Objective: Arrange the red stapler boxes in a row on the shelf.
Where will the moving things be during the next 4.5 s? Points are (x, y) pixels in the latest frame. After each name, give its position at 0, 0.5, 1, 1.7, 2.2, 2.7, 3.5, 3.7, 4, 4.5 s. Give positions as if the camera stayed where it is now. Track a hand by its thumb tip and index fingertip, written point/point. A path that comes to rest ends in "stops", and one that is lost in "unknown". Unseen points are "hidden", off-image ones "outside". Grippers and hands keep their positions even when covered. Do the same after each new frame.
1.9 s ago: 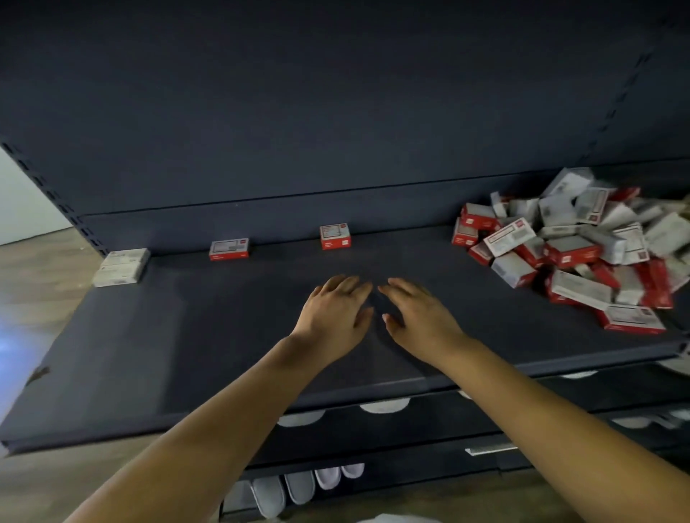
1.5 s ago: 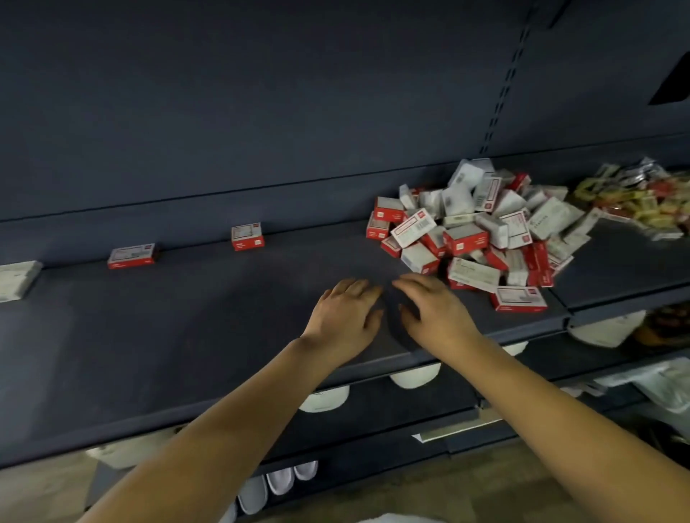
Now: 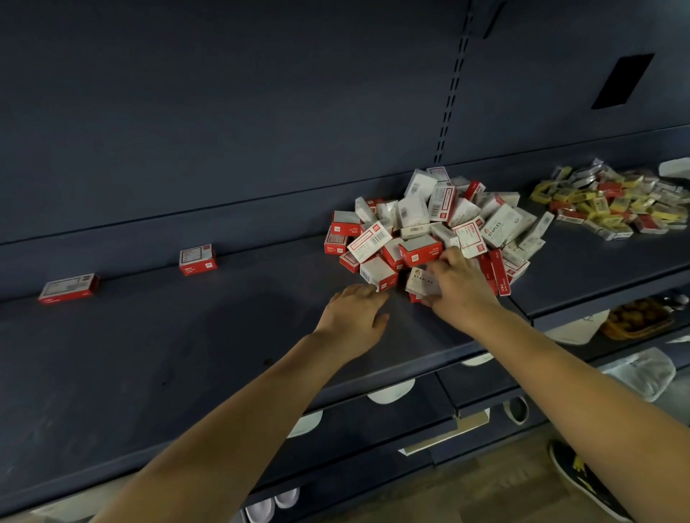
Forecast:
white staples box: (425, 283) (385, 277) (312, 294) (109, 328) outside outside outside outside outside outside
left hand: (386, 310)/(388, 284) (363, 294)/(371, 279) (289, 301)/(295, 294) (106, 347)/(108, 307) outside outside outside outside outside (144, 348)/(158, 315)
right hand: (421, 296)/(426, 265) (382, 296)/(386, 256) (309, 313)/(312, 267) (111, 351)/(118, 312) outside outside outside outside outside/(7, 332) (162, 338)/(169, 304)

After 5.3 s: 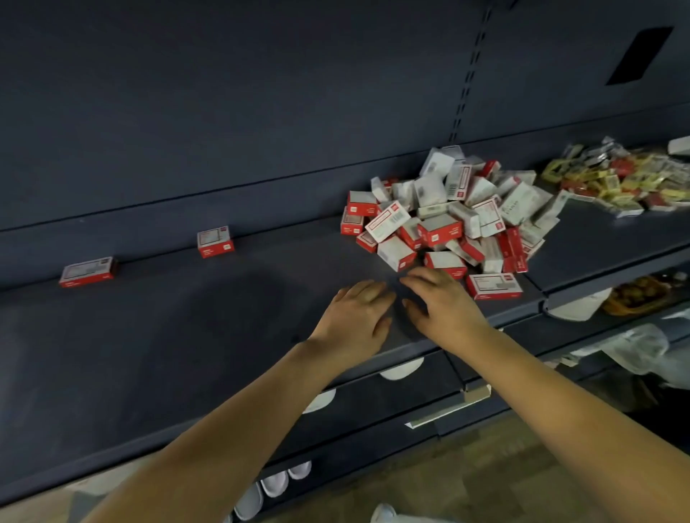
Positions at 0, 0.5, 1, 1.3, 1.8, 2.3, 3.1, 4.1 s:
flat red and white staple box: (494, 286) (482, 287) (477, 289) (460, 288) (420, 280) (327, 289) (76, 335) (105, 291)
left hand: (385, 321)/(385, 304) (455, 315)/(459, 287) (448, 320)/(452, 296) (433, 291)/(436, 280) (398, 290)/(403, 277) (304, 296)/(305, 287) (38, 361)/(29, 330) (94, 297)/(99, 276)
right hand: (409, 311)/(407, 296) (500, 303)/(478, 278) (492, 300)/(473, 263) (461, 304)/(457, 265) (411, 297)/(420, 249) (318, 314)/(322, 256) (78, 358)/(83, 315) (90, 330)/(99, 277)

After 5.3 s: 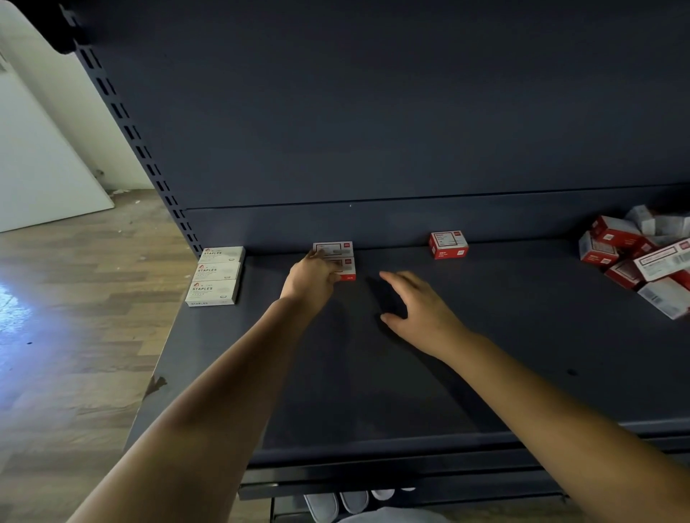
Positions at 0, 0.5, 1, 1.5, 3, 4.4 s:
left hand: (332, 269)/(339, 263) (385, 287)/(379, 280) (572, 342)/(551, 328) outside/(681, 361) outside outside
right hand: (378, 311)/(378, 264) (414, 313)/(405, 279) (563, 333)/(552, 297) outside outside outside

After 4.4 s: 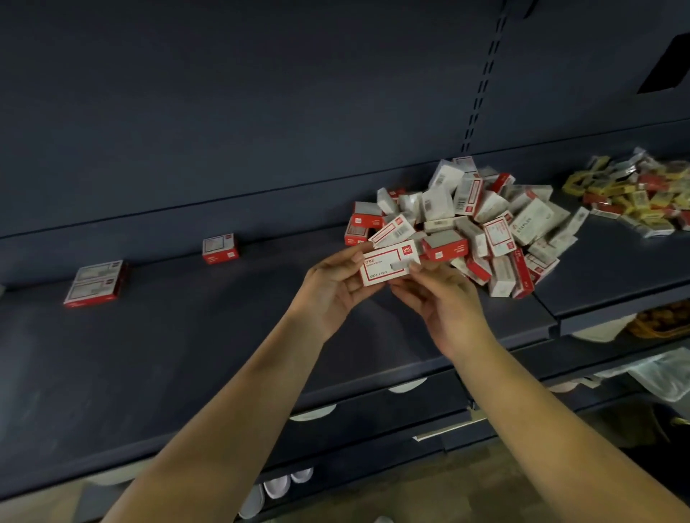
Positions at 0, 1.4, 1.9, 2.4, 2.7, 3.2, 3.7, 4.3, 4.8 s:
flat red and white staple box: (389, 262) (71, 327) (91, 321) (91, 308) (93, 310) (96, 306) (87, 309) stops
left hand: (365, 257)/(377, 246) (81, 340)/(89, 309) (88, 327)/(105, 305) (85, 312)/(104, 291) (89, 311)/(109, 294) (92, 313)/(114, 295) (159, 330)/(174, 292) (316, 302)/(323, 270) (361, 265)/(364, 242)
right hand: (412, 264)/(402, 256) (75, 326)/(73, 317) (95, 338)/(110, 319) (94, 335)/(104, 313) (99, 333)/(108, 312) (104, 334)/(113, 314) (188, 333)/(190, 311) (341, 308)/(336, 294) (394, 215)/(392, 193)

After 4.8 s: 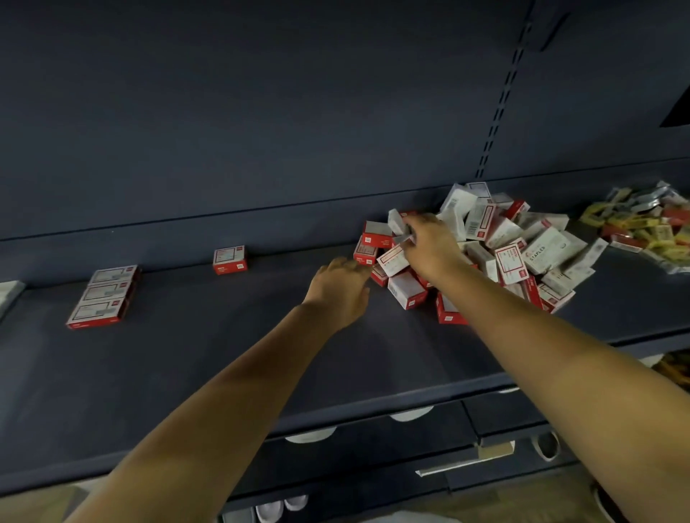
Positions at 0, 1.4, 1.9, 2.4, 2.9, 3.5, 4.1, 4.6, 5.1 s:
flat red and white staple box: (396, 258) (383, 257) (361, 252) (265, 254) (182, 255) (59, 307) (66, 310) (75, 341) (84, 336)
left hand: (366, 285)/(371, 262) (374, 254)/(383, 252) (346, 252)/(348, 245) (270, 258)/(268, 247) (151, 266)/(149, 260) (55, 276)/(54, 271) (36, 320)/(55, 309) (62, 350)/(75, 327) (65, 341)/(80, 322)
right hand: (403, 237)/(401, 215) (373, 246)/(374, 220) (364, 236)/(368, 216) (266, 273)/(258, 252) (191, 250)/(184, 244) (65, 297)/(67, 294) (59, 319)/(54, 321) (72, 333)/(73, 349) (79, 338)/(115, 320)

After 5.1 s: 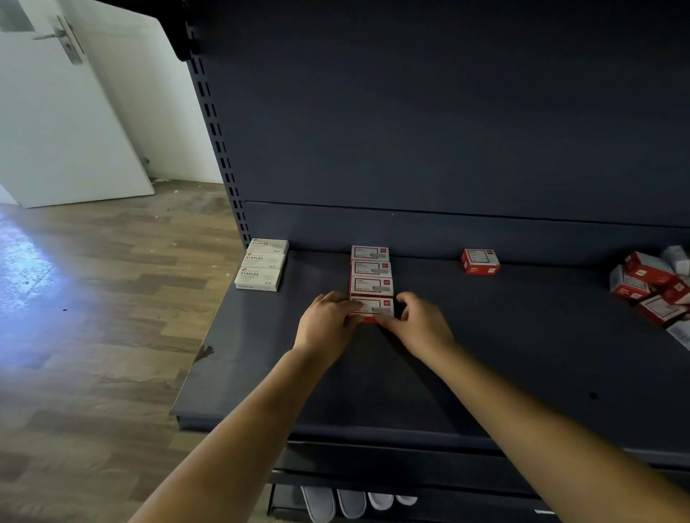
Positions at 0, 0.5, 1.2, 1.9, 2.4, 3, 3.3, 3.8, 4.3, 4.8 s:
left hand: (359, 310)/(362, 294) (359, 309)/(363, 292) (459, 321)/(462, 297) outside outside outside outside outside outside outside
right hand: (375, 311)/(391, 299) (375, 312)/(383, 299) (471, 322)/(471, 288) outside outside outside outside outside outside outside

